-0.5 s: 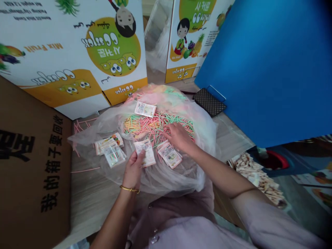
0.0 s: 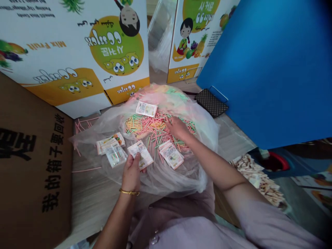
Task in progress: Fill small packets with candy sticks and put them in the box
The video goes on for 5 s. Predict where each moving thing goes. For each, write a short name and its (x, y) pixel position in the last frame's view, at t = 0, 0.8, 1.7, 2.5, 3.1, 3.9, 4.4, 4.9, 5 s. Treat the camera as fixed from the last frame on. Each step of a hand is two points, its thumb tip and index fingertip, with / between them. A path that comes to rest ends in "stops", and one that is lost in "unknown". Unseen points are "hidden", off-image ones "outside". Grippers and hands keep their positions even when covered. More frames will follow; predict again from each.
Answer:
small white printed packet: (141, 155) (146, 155) (148, 149) (147, 141) (151, 139) (158, 138) stops
bunch of pink and green candy sticks: hidden hidden hidden (178, 120) (159, 131) (167, 126) (163, 126) (162, 130) (162, 131)
left hand: (143, 151)/(141, 151) (146, 152)/(145, 152) (147, 148)/(148, 147) (149, 141)/(147, 142) (153, 139)/(152, 139) (155, 142)/(155, 141) stops
right hand: (167, 122)/(169, 124) (176, 126)/(174, 125) (173, 120)/(174, 113) (173, 121)/(174, 114) (155, 135)/(154, 130) (164, 99)/(166, 117) (165, 106)/(163, 123) (160, 113)/(160, 129) (159, 113)/(157, 128)

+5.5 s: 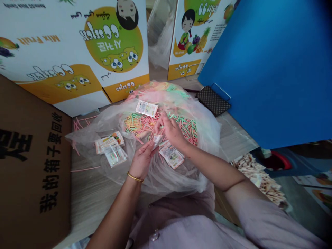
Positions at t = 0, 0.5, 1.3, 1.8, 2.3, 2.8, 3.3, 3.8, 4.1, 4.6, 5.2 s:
small white printed packet: (157, 140) (157, 140) (155, 139) (155, 142) (156, 142) (157, 142) (152, 141) (150, 139) (150, 135) (149, 137) (149, 139)
bunch of pink and green candy sticks: (161, 130) (160, 131) (159, 129) (156, 133) (155, 138) (156, 138) (153, 137) hidden hidden hidden hidden
left hand: (155, 142)/(156, 140) (155, 143)/(157, 141) (152, 142)/(154, 141) (152, 141)/(154, 138) (158, 145)/(159, 139) (157, 146)/(158, 140) (158, 147)/(155, 139) (156, 150)/(152, 137) (153, 146)/(153, 139) (149, 144)/(149, 139) (147, 144)/(148, 142)
right hand: (162, 111)/(161, 129) (158, 113)/(148, 130) (157, 114)/(152, 130) (152, 119)/(141, 125) (151, 119)/(141, 129) (151, 120)/(145, 131) (152, 121)/(148, 121) (147, 135)/(143, 135) (147, 135)/(141, 134) (147, 133)/(144, 137) (168, 135)/(170, 139)

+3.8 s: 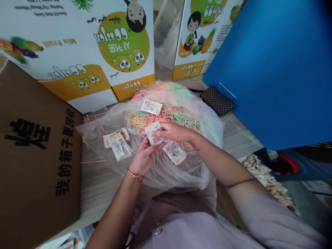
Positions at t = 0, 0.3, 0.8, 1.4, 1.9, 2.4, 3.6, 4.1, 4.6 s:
small white printed packet: (155, 133) (154, 130) (153, 132) (153, 134) (159, 137) (159, 139) (120, 147) stops
small white printed packet: hidden hidden hidden hidden hidden hidden (173, 151) (174, 146) (175, 135)
single pink candy stick: hidden hidden hidden hidden (169, 120) (160, 132) hidden hidden hidden
left hand: (160, 145)/(156, 132) (157, 141)/(157, 134) (153, 139)/(153, 135) (151, 139)/(152, 137) (158, 144)/(159, 143) (158, 144)/(160, 141) (120, 149)/(108, 146) (129, 152)/(127, 150) (165, 162)/(162, 150)
right hand: (151, 130)/(148, 131) (152, 130)/(146, 129) (152, 128)/(149, 133) (171, 133)/(173, 136) (174, 111)/(173, 114) (159, 128)/(151, 128) (173, 137)/(178, 142) (179, 142)/(180, 145) (182, 136)/(182, 141)

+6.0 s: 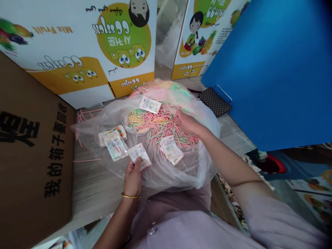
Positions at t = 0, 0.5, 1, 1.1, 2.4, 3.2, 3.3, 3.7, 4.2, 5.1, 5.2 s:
small white printed packet: (140, 156) (142, 156) (145, 139) (147, 140) (149, 133) (140, 143) (132, 142) (130, 152) (75, 132) (149, 151) (151, 148)
bunch of mostly pink candy sticks: hidden hidden (180, 112) (180, 110) (166, 117) (149, 132) (149, 130) (146, 139) (149, 139) (152, 135) (153, 135)
single pink candy stick: hidden hidden hidden hidden hidden hidden hidden (133, 138) (56, 112) hidden hidden
left hand: (142, 156)/(141, 153) (142, 156)/(141, 153) (143, 139)/(144, 139) (144, 139)/(145, 139) (148, 133)/(148, 134) (139, 130)/(138, 129) (133, 129)/(134, 129) (134, 139)/(136, 140) (65, 121)/(63, 125) (146, 143)/(150, 145) (148, 145)/(151, 146)
right hand: (174, 119)/(174, 118) (173, 125)/(177, 122) (177, 114)/(171, 116) (177, 114)/(171, 116) (157, 116)/(163, 123) (147, 139)/(143, 138) (148, 136)/(146, 135) (141, 148)/(144, 150) (143, 144)/(144, 146) (152, 139)/(148, 137) (154, 138)/(148, 136)

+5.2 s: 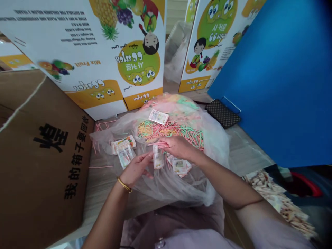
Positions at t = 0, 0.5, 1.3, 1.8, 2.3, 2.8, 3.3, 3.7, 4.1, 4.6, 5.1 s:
small white printed packet: (158, 157) (154, 146) (152, 144) (155, 145) (159, 146) (158, 146) (159, 145) (159, 146) (158, 146) (158, 145) (159, 148)
bunch of mostly pink candy sticks: (161, 145) (167, 134) (166, 137) (168, 131) (171, 125) (166, 132) (162, 138) (163, 137) (161, 137) (160, 142) (159, 145)
left hand: (156, 154)/(159, 155) (153, 149)/(152, 152) (153, 148)/(152, 150) (153, 149)/(153, 149) (156, 150)/(157, 149) (155, 148)/(156, 149) (156, 147)/(157, 147) (156, 149)/(157, 148) (154, 149)/(156, 148) (155, 149)/(156, 148) (157, 150)/(159, 149)
right hand: (162, 148)/(156, 146) (161, 139)/(160, 136) (160, 140)/(160, 138) (161, 130)/(167, 138) (168, 117)/(167, 134) (157, 127)/(154, 143) (156, 129)/(151, 135) (161, 122)/(153, 130) (174, 114)/(164, 119) (158, 131)/(153, 137) (155, 137)/(154, 137)

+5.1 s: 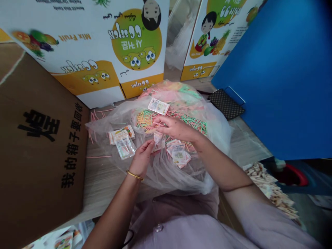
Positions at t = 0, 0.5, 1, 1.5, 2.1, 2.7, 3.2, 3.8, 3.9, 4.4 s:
small white printed packet: (159, 139) (164, 143) (160, 141) (147, 142) (158, 146) (163, 144) (164, 147) (157, 148) (160, 157) (156, 155)
left hand: (157, 142)/(158, 140) (166, 147)/(167, 144) (162, 147)/(163, 142) (141, 135)/(146, 135) (157, 141)/(156, 137) (161, 140)/(161, 141) (161, 142)/(162, 145) (159, 146)/(160, 147) (159, 151)/(159, 153) (155, 150)/(155, 150)
right hand: (155, 128)/(154, 128) (154, 123)/(153, 126) (159, 119)/(158, 125) (170, 111)/(170, 118) (170, 110)/(163, 113) (163, 116)/(159, 111) (164, 134)/(162, 133) (165, 129)/(163, 132) (175, 118)/(172, 123) (150, 137)/(155, 143)

